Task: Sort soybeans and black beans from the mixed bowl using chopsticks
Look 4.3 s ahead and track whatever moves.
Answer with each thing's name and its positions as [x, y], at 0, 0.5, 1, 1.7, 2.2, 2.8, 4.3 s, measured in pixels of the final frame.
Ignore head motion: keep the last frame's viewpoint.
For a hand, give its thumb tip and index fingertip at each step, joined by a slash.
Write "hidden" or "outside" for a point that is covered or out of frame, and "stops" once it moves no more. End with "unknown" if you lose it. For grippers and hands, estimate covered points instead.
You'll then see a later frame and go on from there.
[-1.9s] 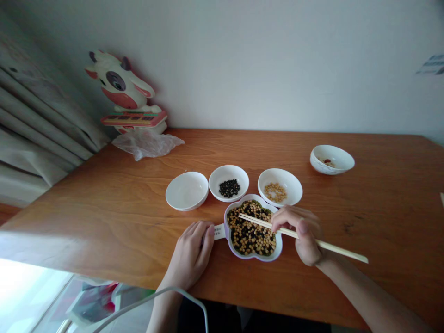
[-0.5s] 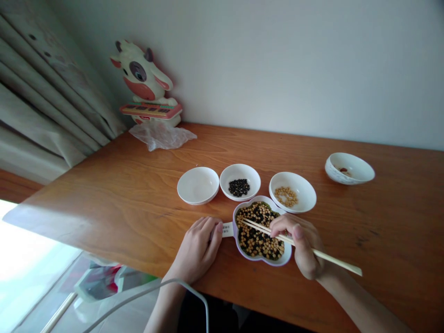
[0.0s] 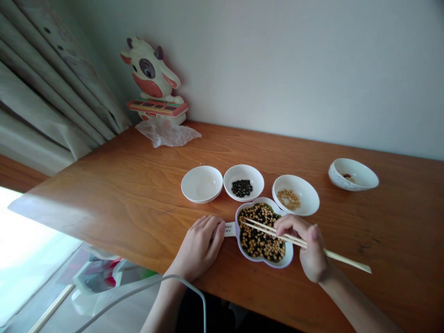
pair of wooden chopsticks: [302, 242] [303, 244] [300, 243] [300, 243] [304, 243] [297, 243] [346, 243]
right hand: [316, 230]/[280, 240] [316, 232]/[280, 240] [310, 230]/[277, 240] [308, 230]/[277, 240] [316, 232]/[280, 242] [303, 233]/[275, 239] [380, 256]/[318, 227]

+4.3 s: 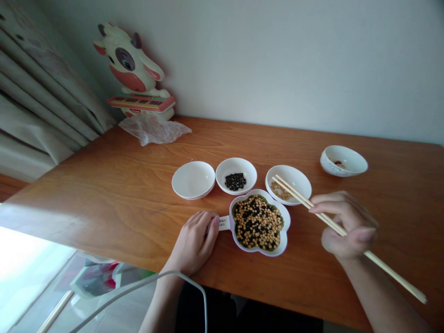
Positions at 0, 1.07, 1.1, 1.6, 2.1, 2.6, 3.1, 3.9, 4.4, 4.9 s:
pair of wooden chopsticks: [336, 228] [290, 232] [290, 232] [316, 234] [333, 225] [340, 227] [314, 233] [307, 231] [327, 240] [342, 230]
right hand: [368, 237]/[310, 213] [295, 219]/[269, 230] [295, 219]/[270, 230] [331, 232]/[291, 224] [342, 222]/[310, 207] [361, 225]/[311, 212] [321, 224]/[289, 225] [300, 217]/[283, 223] [332, 236]/[297, 222] [359, 231]/[314, 209]

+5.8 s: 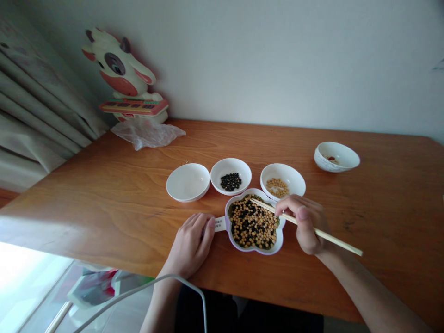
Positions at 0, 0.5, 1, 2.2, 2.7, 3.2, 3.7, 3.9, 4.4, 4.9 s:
pair of wooden chopsticks: [300, 224] [300, 224] [300, 222] [317, 229] [321, 224] [294, 234] [291, 234] [292, 234] [319, 230] [324, 227]
right hand: [299, 212]/[279, 220] [297, 211]/[280, 219] [304, 209]/[279, 219] [319, 233]/[290, 217] [330, 231]/[296, 209] [295, 228]/[272, 228] [284, 224]/[270, 228] [286, 224]/[270, 228] [324, 230]/[293, 215] [336, 228]/[299, 212]

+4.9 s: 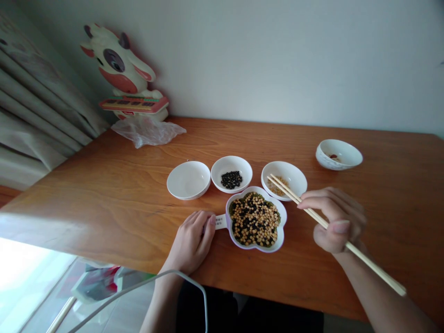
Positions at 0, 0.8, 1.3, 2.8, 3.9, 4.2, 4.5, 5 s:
pair of wooden chopsticks: [326, 225] [300, 225] [303, 227] [320, 224] [290, 227] [295, 229] [291, 228] [287, 228]
right hand: [338, 226]/[300, 210] [300, 212]/[277, 220] [305, 215]/[279, 222] [331, 216]/[292, 216] [292, 214]/[269, 224] [300, 216]/[273, 226] [296, 216]/[270, 225] [286, 216]/[266, 225]

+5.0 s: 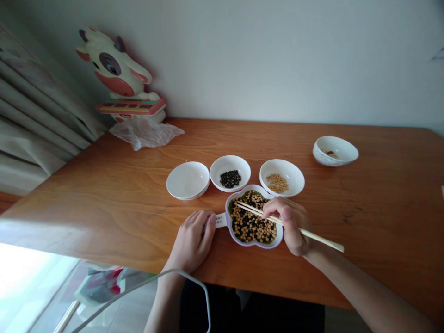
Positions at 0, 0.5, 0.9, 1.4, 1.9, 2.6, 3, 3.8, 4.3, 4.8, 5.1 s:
pair of wooden chopsticks: [285, 224] [294, 228] [317, 218] [323, 216] [296, 221] [297, 218] [296, 218] [295, 219] [300, 221] [318, 216] [322, 210]
right hand: [283, 212]/[265, 222] [298, 222]/[273, 225] [320, 218]/[293, 206] [335, 213]/[297, 202] [299, 209]/[275, 220] [300, 204]/[274, 218] [301, 205]/[275, 218] [298, 205]/[273, 217] [306, 208]/[278, 219] [319, 217]/[292, 202] [332, 205]/[296, 198]

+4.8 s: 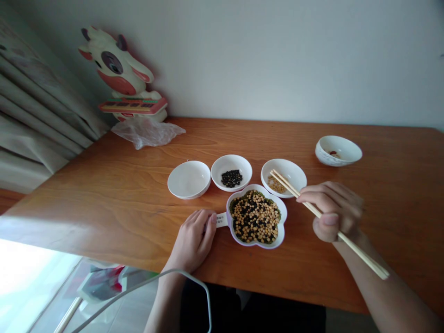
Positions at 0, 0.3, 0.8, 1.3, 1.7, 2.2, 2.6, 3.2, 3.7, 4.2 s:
pair of wooden chopsticks: [321, 216] [325, 210] [333, 273] [331, 270] [338, 280] [327, 264] [326, 267] [328, 278] [317, 280] [318, 281]
left hand: [215, 217]/[214, 227] [215, 217]/[216, 226] [216, 217]/[219, 219] stops
right hand: [322, 218]/[294, 203] [335, 205]/[298, 198] [353, 270]/[312, 249] [355, 263]/[316, 261] [367, 275]/[325, 263] [337, 252]/[316, 241] [340, 254]/[313, 245] [347, 272]/[311, 265] [331, 272]/[300, 264] [331, 273]/[301, 264]

